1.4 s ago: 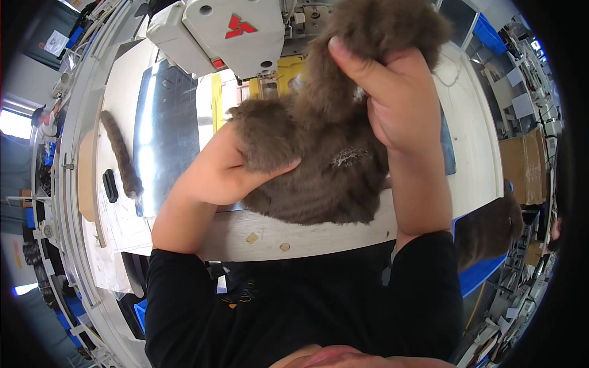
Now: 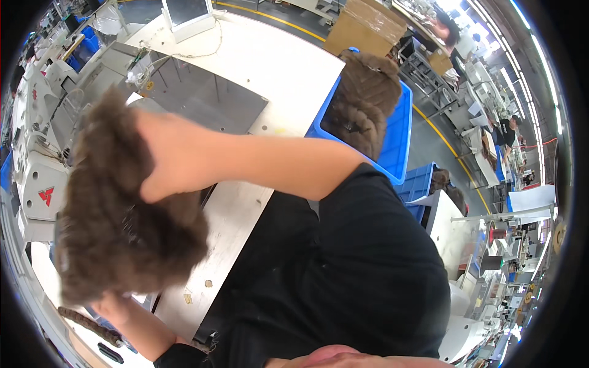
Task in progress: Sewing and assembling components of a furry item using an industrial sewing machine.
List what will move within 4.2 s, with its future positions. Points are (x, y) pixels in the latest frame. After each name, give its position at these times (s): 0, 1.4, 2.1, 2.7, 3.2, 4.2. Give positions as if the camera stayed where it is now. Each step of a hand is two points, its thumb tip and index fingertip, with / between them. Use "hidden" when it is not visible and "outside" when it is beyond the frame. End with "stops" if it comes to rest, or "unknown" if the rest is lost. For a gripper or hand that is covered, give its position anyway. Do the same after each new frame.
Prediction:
brown fur bag with fur handle: (129, 216) (358, 86) stops
left hand: (109, 262)/(89, 238) outside outside (221, 347)/(218, 356) (228, 352)/(220, 354) (214, 360)/(214, 357)
right hand: (145, 190)/(129, 137) (284, 92)/(285, 87) (212, 139)/(219, 139) (213, 134)/(218, 131) (212, 137)/(219, 135) (213, 137)/(219, 136)

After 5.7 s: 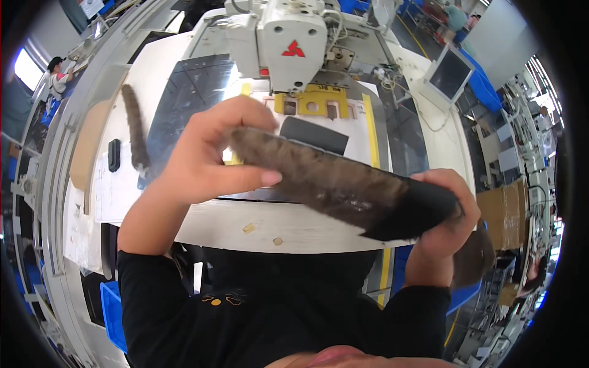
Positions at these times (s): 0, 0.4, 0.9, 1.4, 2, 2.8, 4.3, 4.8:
brown fur panel with black straps: (341, 189) (315, 204) (311, 204) (315, 185) (318, 191) (316, 196) (314, 179) (307, 163)
left hand: (274, 176)/(273, 132) (291, 158)/(302, 142) (275, 120)/(271, 122) (264, 85)/(262, 85) (274, 145)/(266, 128) (270, 157)/(277, 139) (273, 128)/(271, 120) (268, 141)/(264, 121)
right hand: (421, 192)/(423, 169) (357, 161)/(352, 148) (364, 127)/(369, 137) (355, 93)/(362, 103) (363, 148)/(368, 135) (359, 162)/(362, 151) (353, 81)/(355, 83) (373, 108)/(375, 105)

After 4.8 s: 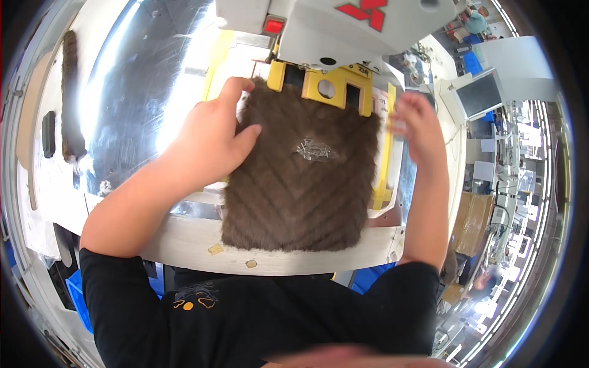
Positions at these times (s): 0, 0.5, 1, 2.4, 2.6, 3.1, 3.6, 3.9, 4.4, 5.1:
brown fur panel with black straps: (302, 167) (315, 180) (319, 169) (332, 144) (335, 149) (332, 148) (332, 155) (304, 161) (303, 213) (303, 213)
long brown fur strip: (70, 97) (70, 97) (70, 97) (70, 97) (70, 97) (70, 97) (70, 97) (70, 97) (69, 81) outside
left hand: (249, 125)/(247, 90) (245, 127)/(252, 91) (252, 97)/(255, 72) (238, 93)/(248, 73) (235, 93)/(245, 74) (247, 88)/(255, 68) (248, 90)/(254, 68) (254, 87)/(262, 70) (100, 64)/(87, 65) (278, 41)/(262, 27)
right hand: (397, 103)/(397, 98) (369, 155)/(372, 139) (372, 125)/(373, 109) (368, 122)/(368, 123) (365, 125)/(365, 120) (373, 120)/(373, 111) (373, 120)/(372, 110) (377, 120)/(378, 105) (370, 112)/(371, 98) (318, 185)/(357, 104)

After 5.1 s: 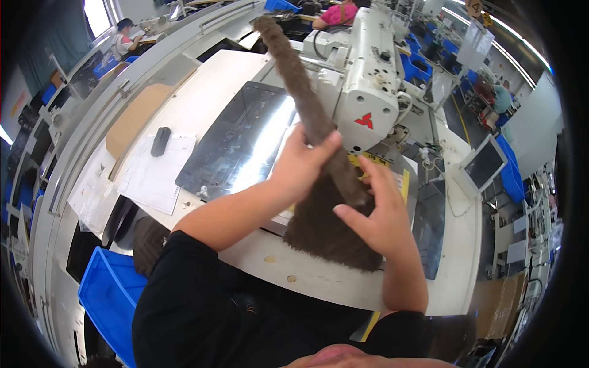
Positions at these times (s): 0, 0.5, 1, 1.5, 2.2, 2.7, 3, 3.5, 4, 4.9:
long brown fur strip: (311, 110) (331, 141) (347, 180) (350, 221) (355, 231) (355, 231) (354, 234) (359, 225) (335, 228) (337, 214)
left hand: (333, 136)/(326, 130) (316, 105)/(327, 114) (335, 134)/(344, 125) (360, 206)/(358, 182) (348, 225)/(353, 207) (346, 213)/(351, 208) (348, 220)/(352, 210) (364, 216)/(368, 198) (339, 196)/(350, 187) (320, 193)/(342, 174)
right hand: (346, 202)/(364, 162) (372, 225)/(372, 209) (351, 231)/(356, 224) (345, 226)/(349, 218) (347, 225)/(344, 214) (361, 223)/(369, 202) (362, 225)/(369, 212) (381, 176)/(382, 180) (352, 170)/(357, 174) (345, 162)/(357, 157)

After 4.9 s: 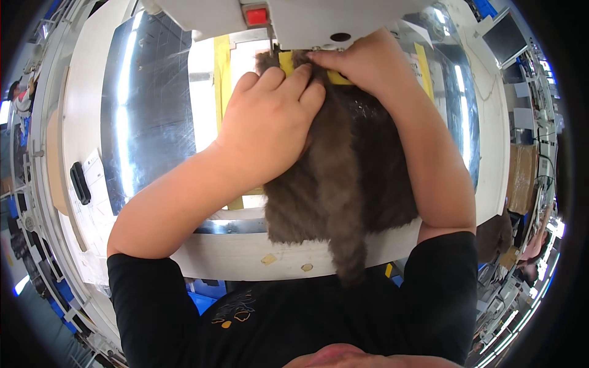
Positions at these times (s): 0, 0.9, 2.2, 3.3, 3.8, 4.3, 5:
left hand: (292, 125)/(316, 82) (293, 92)/(299, 84) (297, 99)/(302, 81) (295, 104)/(303, 85) (296, 104)/(306, 81) (314, 141)/(333, 117) (315, 128)/(329, 102)
right hand: (312, 56)/(330, 40) (319, 49)/(333, 40) (344, 90)/(325, 78) (347, 90)/(328, 75) (350, 87)/(337, 82) (358, 82)/(333, 70) (361, 69)/(335, 64)

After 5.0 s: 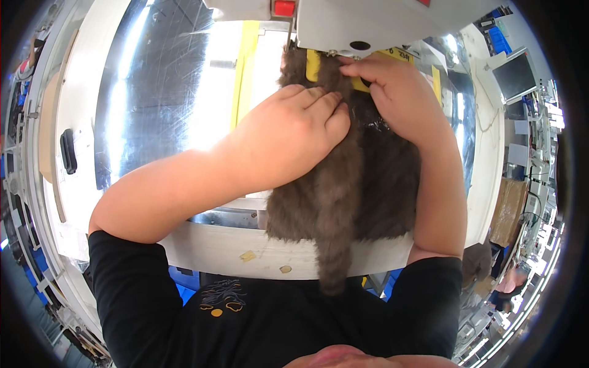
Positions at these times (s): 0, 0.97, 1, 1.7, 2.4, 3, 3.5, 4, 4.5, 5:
long brown fur strip: (338, 179) (340, 183) (341, 184) (348, 202) (345, 189) (342, 201) (337, 198) (316, 211) (348, 214) (272, 232)
left hand: (319, 130)/(338, 108) (295, 98)/(323, 77) (296, 96)/(321, 77) (270, 88)/(293, 66) (279, 99)/(303, 73) (282, 111)/(304, 90) (287, 139)/(317, 100) (286, 134)/(308, 98) (274, 130)/(306, 92) (179, 131)/(174, 101)
right hand: (374, 81)/(349, 71) (358, 55)/(335, 46) (357, 54)/(333, 46) (334, 90)/(308, 70) (343, 94)/(324, 80) (343, 105)/(329, 101) (355, 115)/(341, 109) (351, 110)/(331, 99) (339, 112)/(320, 99) (304, 140)/(285, 116)

